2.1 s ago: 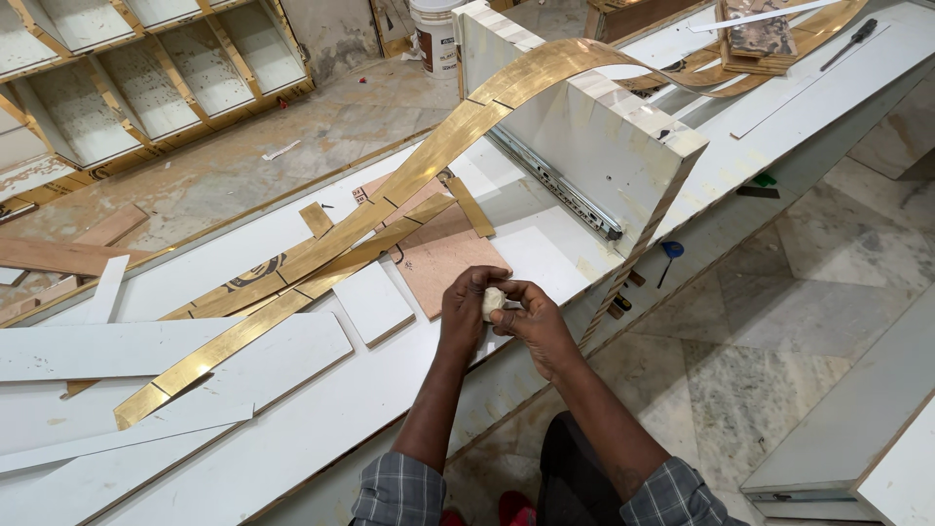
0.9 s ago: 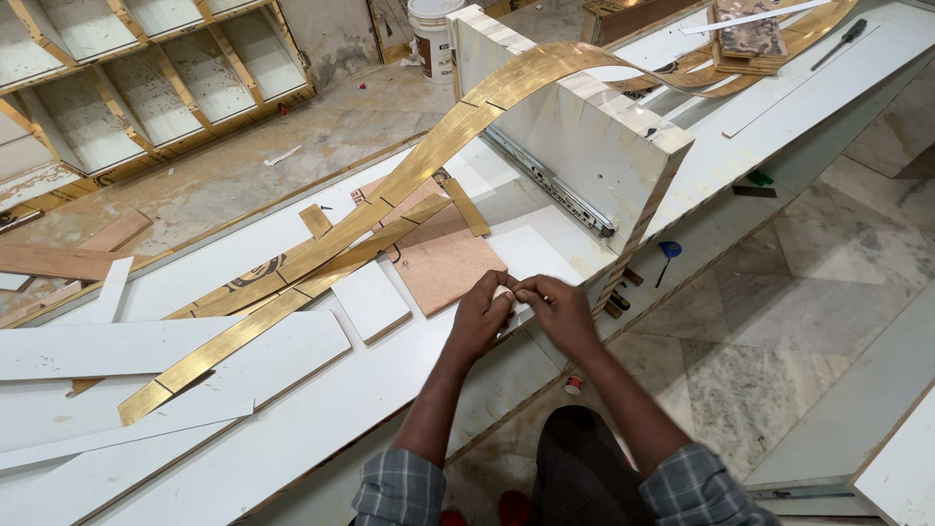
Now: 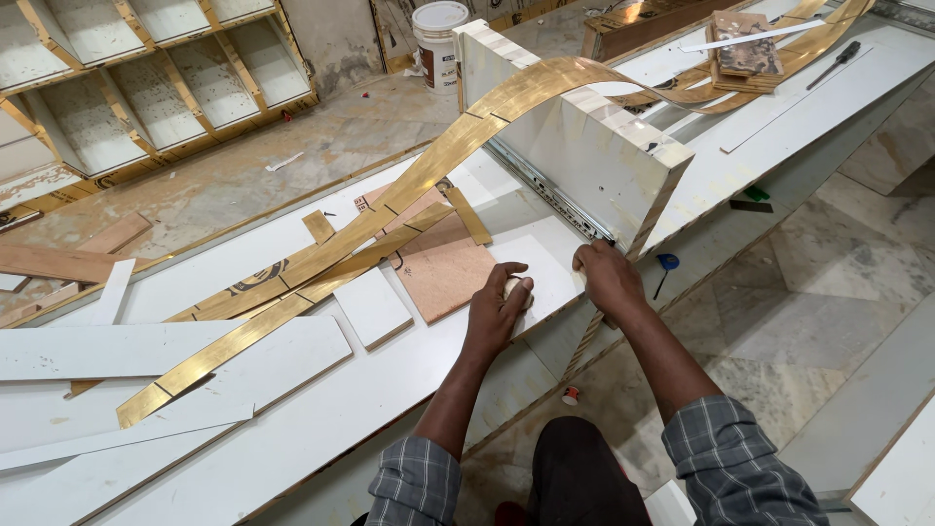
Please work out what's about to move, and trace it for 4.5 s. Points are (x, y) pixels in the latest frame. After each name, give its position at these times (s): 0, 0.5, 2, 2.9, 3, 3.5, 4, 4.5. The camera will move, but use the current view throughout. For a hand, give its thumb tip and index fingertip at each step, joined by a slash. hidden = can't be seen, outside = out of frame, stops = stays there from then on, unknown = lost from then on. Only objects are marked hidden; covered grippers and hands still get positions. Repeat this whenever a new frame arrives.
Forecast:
cream putty ball: (513, 288) hidden hidden (523, 302) (524, 299) (519, 270) stops
small white scraper strip: hidden hidden (595, 291) (594, 305) (590, 303) (565, 290) (538, 276) (534, 280)
left hand: (530, 283)/(527, 274) (550, 272)/(539, 311) (531, 272)/(533, 304) (528, 271)/(532, 300) (528, 273)/(532, 291) (515, 273)/(528, 254) (520, 271)/(528, 251) (530, 273)/(533, 259)
right hand: (588, 266)/(579, 265) (584, 271)/(586, 266) (614, 299)/(600, 291) (617, 326)/(601, 316) (611, 337)/(589, 321) (539, 389)/(547, 382) (553, 272)/(550, 278) (544, 273)/(547, 283)

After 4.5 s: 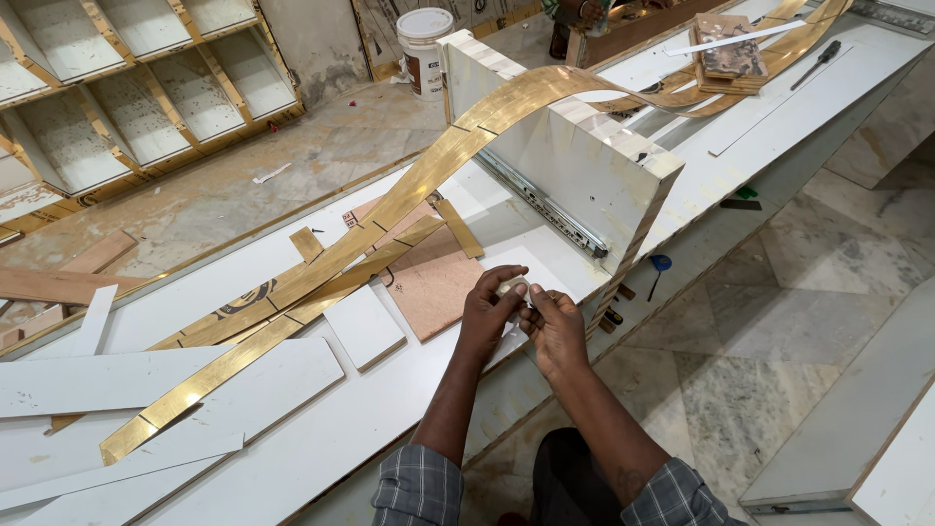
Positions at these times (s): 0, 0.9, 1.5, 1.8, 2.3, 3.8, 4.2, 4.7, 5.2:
small white scraper strip: (527, 294) (523, 294) (543, 296) (543, 295) hidden (614, 284) (611, 277) stops
left hand: (523, 288)/(525, 273) (488, 277)/(493, 262) (505, 280)/(514, 274) (518, 288)/(519, 273) (515, 281)/(516, 302) (530, 286)/(531, 314) (536, 288)/(535, 315) (544, 292)/(540, 316) (578, 290)/(567, 303)
right hand: (537, 286)/(541, 295) (516, 294)/(518, 295) (528, 297)/(535, 291) (530, 297)/(536, 287) (514, 314)/(516, 309) (618, 291)/(625, 289) (611, 280)/(617, 275) (627, 274)/(630, 278) (618, 282)/(627, 288)

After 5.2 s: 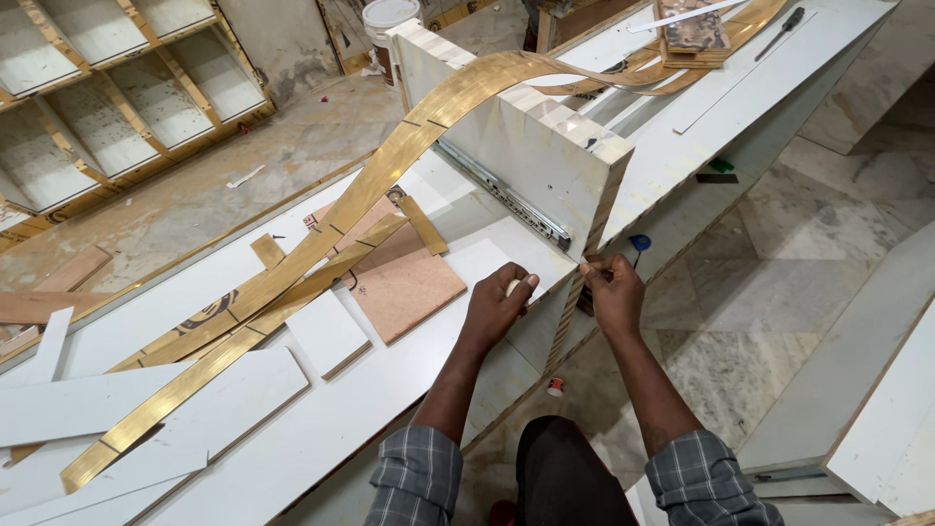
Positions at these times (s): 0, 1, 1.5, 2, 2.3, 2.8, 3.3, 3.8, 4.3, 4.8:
small white scraper strip: (583, 262) (626, 213) (649, 187) (563, 269) (551, 274) (562, 256) (548, 276) (534, 296) hidden hidden
left hand: (537, 277)/(530, 292) (532, 293)/(529, 267) (531, 290)/(531, 257) (535, 308)/(511, 240) (541, 305)/(521, 235) (544, 302)/(526, 237) (541, 292)/(525, 265) (524, 280)/(512, 264) (504, 262)/(518, 279) (528, 285)/(525, 258)
right hand: (583, 266)/(593, 272) (615, 217)/(613, 213) (662, 189)/(672, 187) (576, 275)/(567, 264) (571, 273)/(562, 261) (571, 257)/(564, 244) (567, 290)/(559, 278) (524, 301)/(530, 287) (524, 281)/(528, 256) (533, 274)/(526, 267)

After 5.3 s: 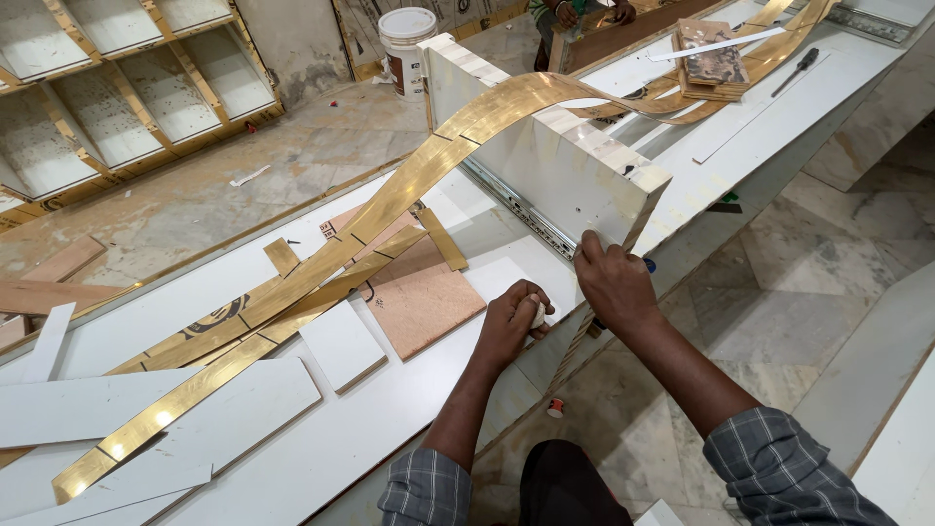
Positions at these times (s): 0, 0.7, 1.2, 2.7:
cream putty ball: (536, 307) (533, 308) (540, 313) (561, 298)
small white scraper strip: hidden (626, 280) (618, 284) (691, 254)
left hand: (533, 294)/(546, 304) (552, 302)/(548, 309) (559, 310)/(552, 308) (574, 313)/(567, 262)
right hand: (593, 264)/(589, 250) (647, 293)/(653, 279) (602, 279)/(616, 276) (700, 265)/(706, 261)

